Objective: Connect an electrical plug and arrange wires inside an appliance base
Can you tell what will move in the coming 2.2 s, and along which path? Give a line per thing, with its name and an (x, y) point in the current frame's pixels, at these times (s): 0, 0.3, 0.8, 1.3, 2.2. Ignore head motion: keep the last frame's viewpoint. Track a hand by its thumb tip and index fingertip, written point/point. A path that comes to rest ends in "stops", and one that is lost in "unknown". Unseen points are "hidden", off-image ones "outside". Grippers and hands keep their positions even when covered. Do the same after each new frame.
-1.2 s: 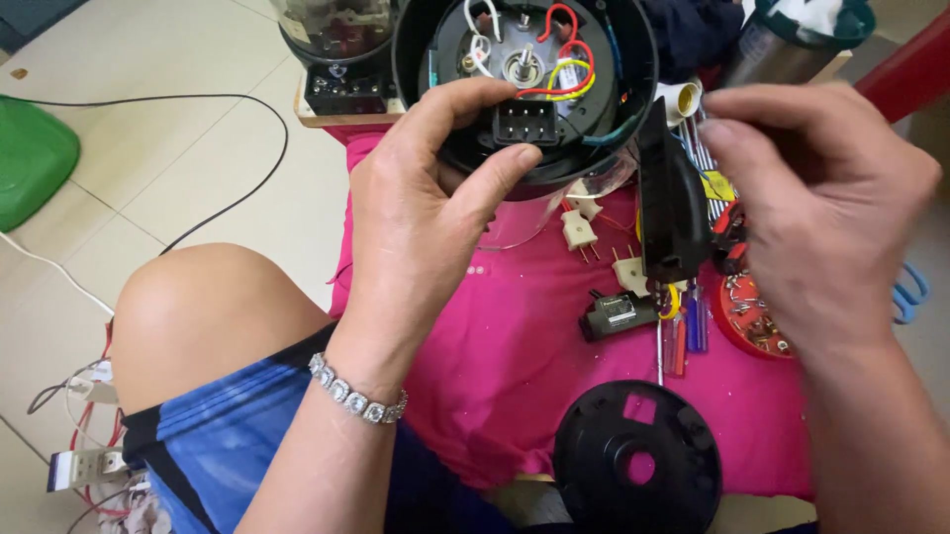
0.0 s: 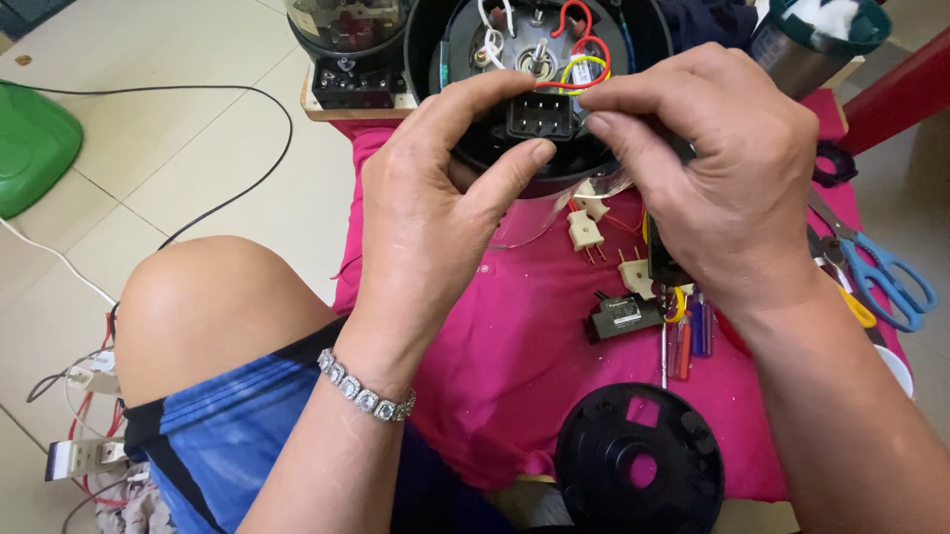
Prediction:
right hand: (602, 118)/(596, 90) (591, 121)/(584, 93) (603, 111)/(589, 94) (600, 122)/(587, 94) (592, 133)/(590, 110)

